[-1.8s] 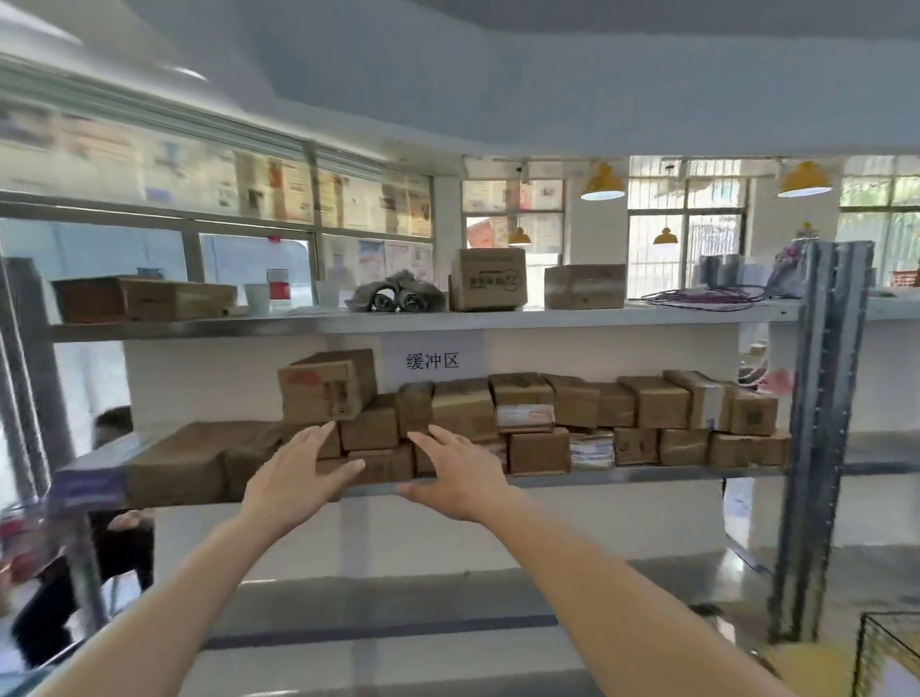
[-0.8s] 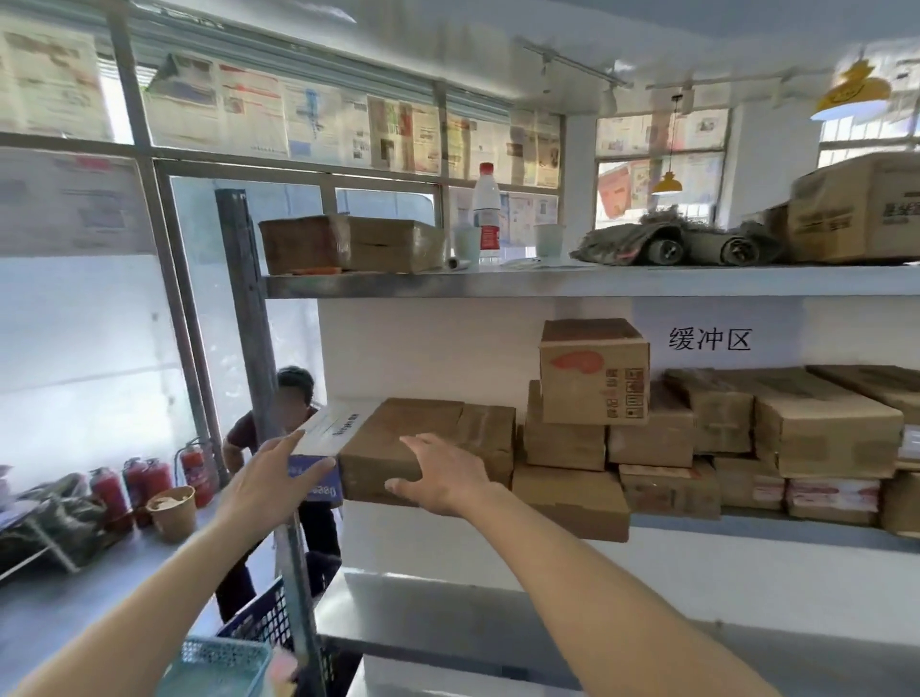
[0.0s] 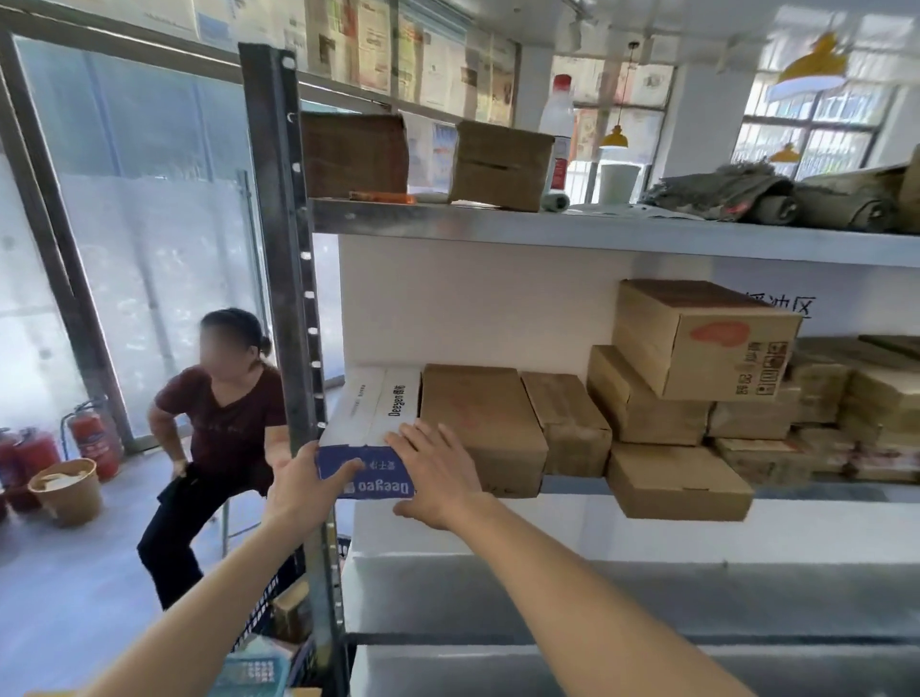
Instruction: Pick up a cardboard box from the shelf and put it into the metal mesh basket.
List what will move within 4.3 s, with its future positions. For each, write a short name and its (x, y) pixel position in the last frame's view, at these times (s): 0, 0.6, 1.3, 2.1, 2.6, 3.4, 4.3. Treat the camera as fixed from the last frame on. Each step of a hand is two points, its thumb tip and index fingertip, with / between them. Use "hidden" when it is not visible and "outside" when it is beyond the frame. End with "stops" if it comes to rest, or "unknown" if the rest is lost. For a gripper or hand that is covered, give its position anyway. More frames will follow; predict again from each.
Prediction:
white and blue Deeyeo box: (369, 434) (371, 440) (358, 437) outside outside hidden hidden
left hand: (361, 457)/(335, 458) (345, 458)/(324, 473) (318, 467)/(316, 457) outside/(820, 476) outside unknown
right hand: (389, 503)/(388, 431) (383, 510)/(385, 459) (364, 462)/(402, 407) outside outside unknown

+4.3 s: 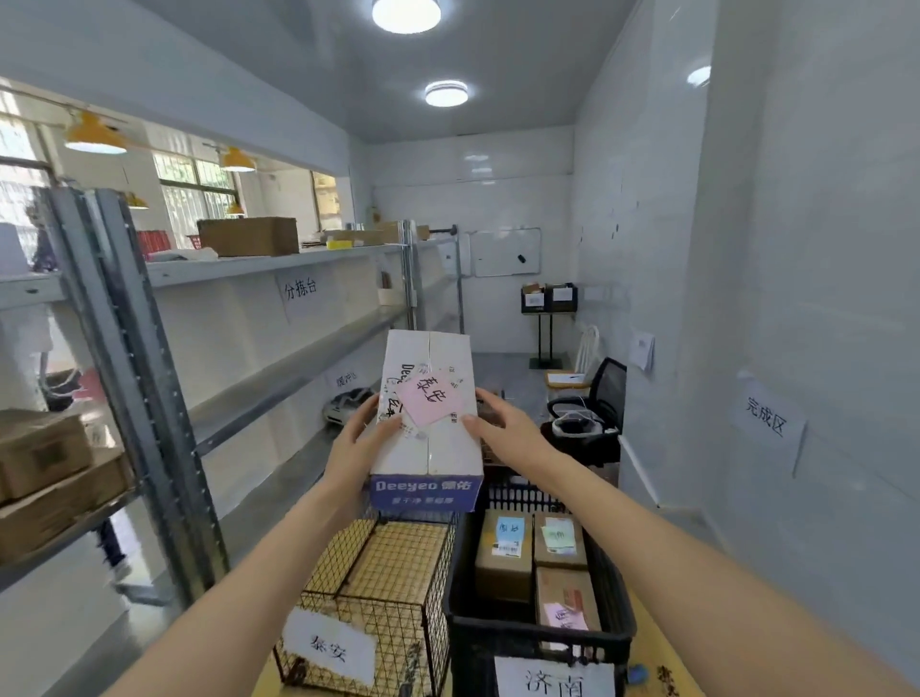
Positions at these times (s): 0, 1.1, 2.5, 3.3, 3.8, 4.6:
white and blue Deeyeo box: (427, 420) (431, 522) (440, 535) stops
left hand: (401, 423)/(383, 403) (419, 517)/(412, 508) (378, 454)/(365, 439) outside unknown
right hand: (461, 415)/(471, 387) (441, 499)/(459, 474) (404, 465)/(414, 434) outside unknown

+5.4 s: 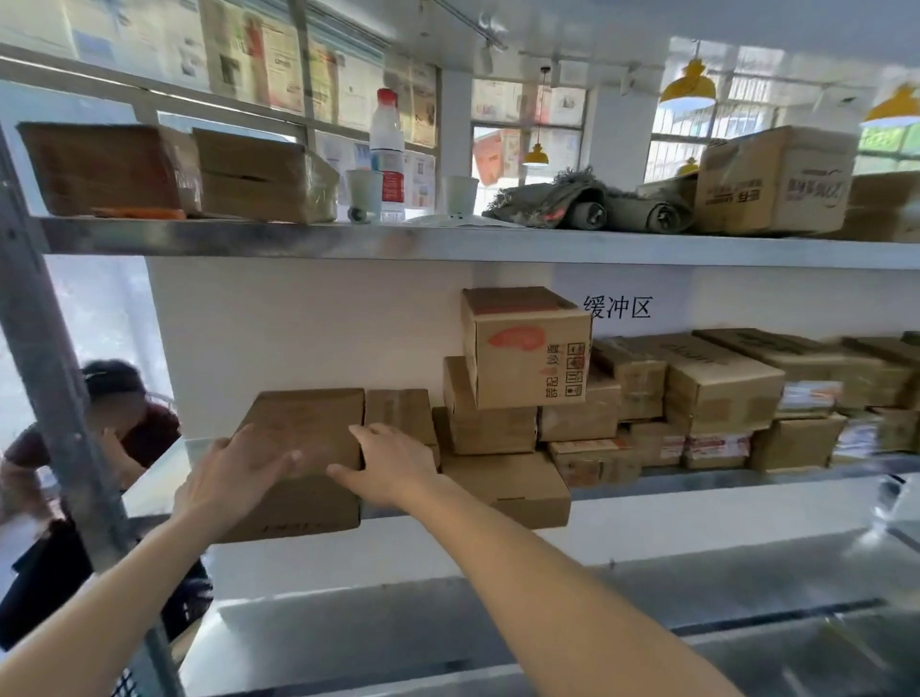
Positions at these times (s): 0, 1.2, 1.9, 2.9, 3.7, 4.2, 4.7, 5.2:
brown cardboard box with yellow note: (299, 460) (288, 437) (363, 407) outside outside outside outside outside
left hand: (304, 449)/(263, 434) (199, 445)/(198, 424) (229, 457)/(264, 413) outside outside outside outside outside
right hand: (328, 464)/(355, 422) (282, 471)/(321, 432) (401, 507)/(427, 440) unknown

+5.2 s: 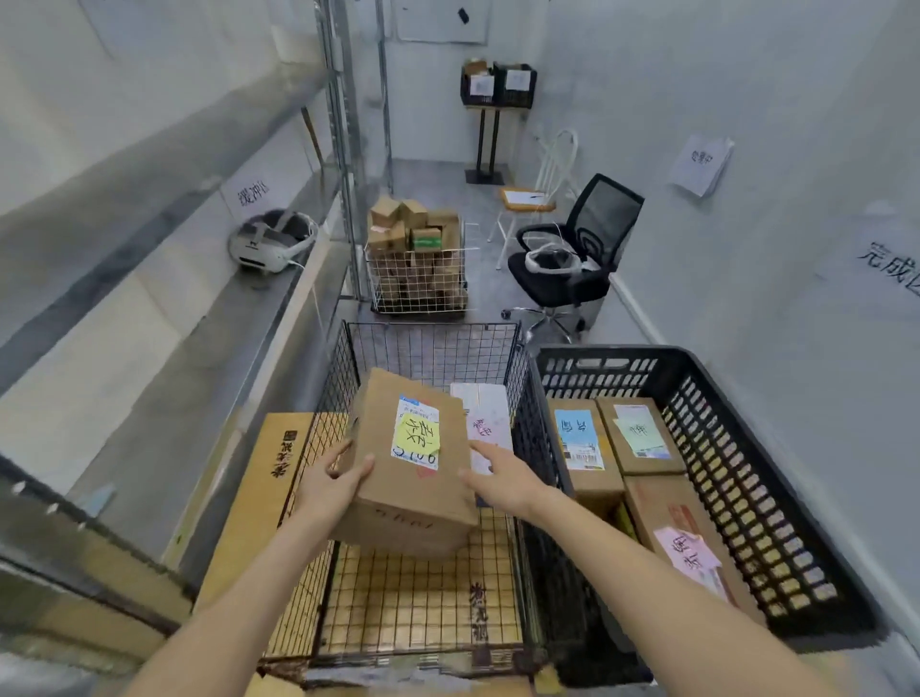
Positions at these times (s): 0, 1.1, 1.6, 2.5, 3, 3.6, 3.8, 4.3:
brown cardboard box with yellow note: (407, 463) (401, 440) (401, 436) (407, 461) stops
left hand: (373, 457)/(351, 436) (395, 493)/(372, 441) (397, 482)/(377, 433) (378, 537)/(207, 395) unknown
right hand: (460, 469)/(466, 437) (417, 483)/(433, 439) (422, 481)/(436, 438) (385, 541)/(380, 371) unknown

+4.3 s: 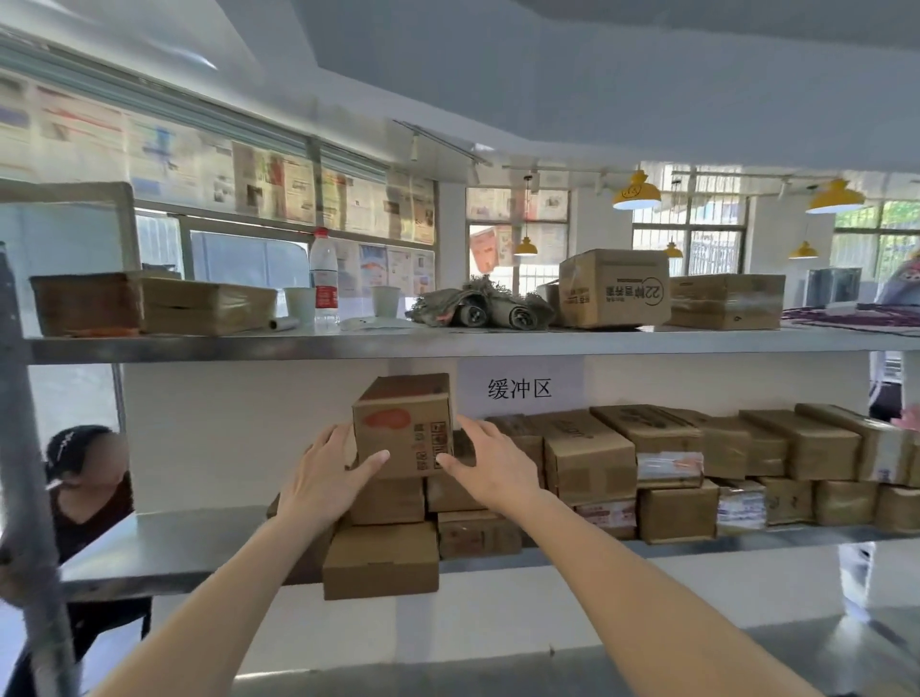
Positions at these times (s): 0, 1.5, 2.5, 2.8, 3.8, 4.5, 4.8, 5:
cardboard box with red print: (404, 424) (420, 453) outside outside outside outside outside outside
left hand: (387, 449)/(347, 418) (351, 456)/(365, 450) outside/(814, 509) outside outside outside outside outside
right hand: (439, 451)/(459, 411) (413, 467)/(469, 434) outside outside outside outside outside outside

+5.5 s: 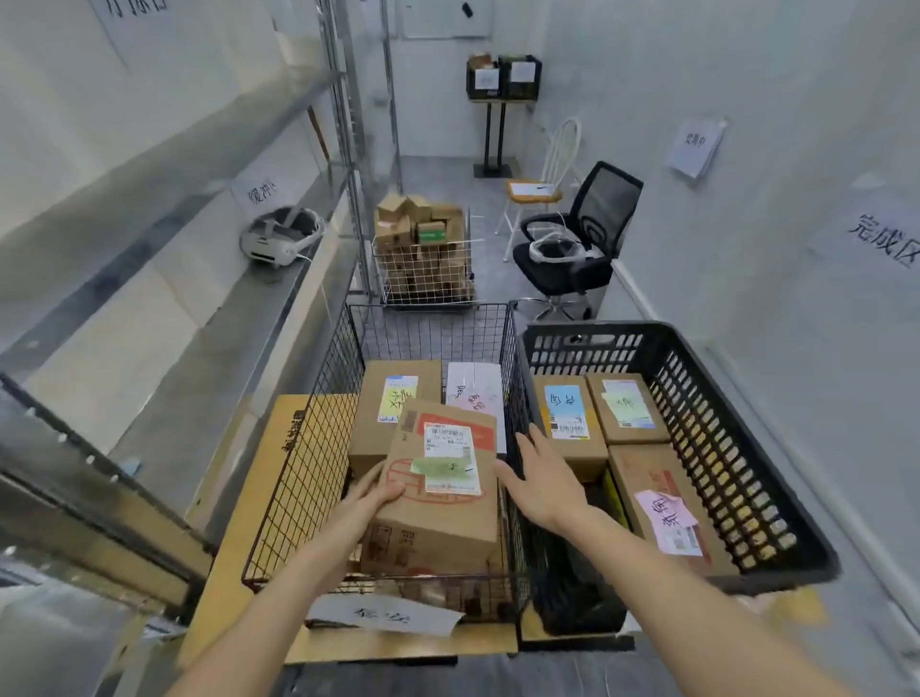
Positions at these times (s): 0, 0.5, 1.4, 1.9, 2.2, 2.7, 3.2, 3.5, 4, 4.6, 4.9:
cardboard box with red print: (437, 489) (471, 515) (468, 516) (479, 514) (479, 514) hidden hidden hidden hidden hidden hidden
left hand: (410, 480)/(390, 458) (452, 544)/(441, 490) (436, 524)/(416, 459) (342, 414)/(279, 349) (90, 581)/outside unknown
right hand: (497, 456)/(522, 427) (498, 443)/(519, 406) (493, 442)/(513, 400) (393, 378)/(400, 307) (157, 520)/(152, 342) unknown

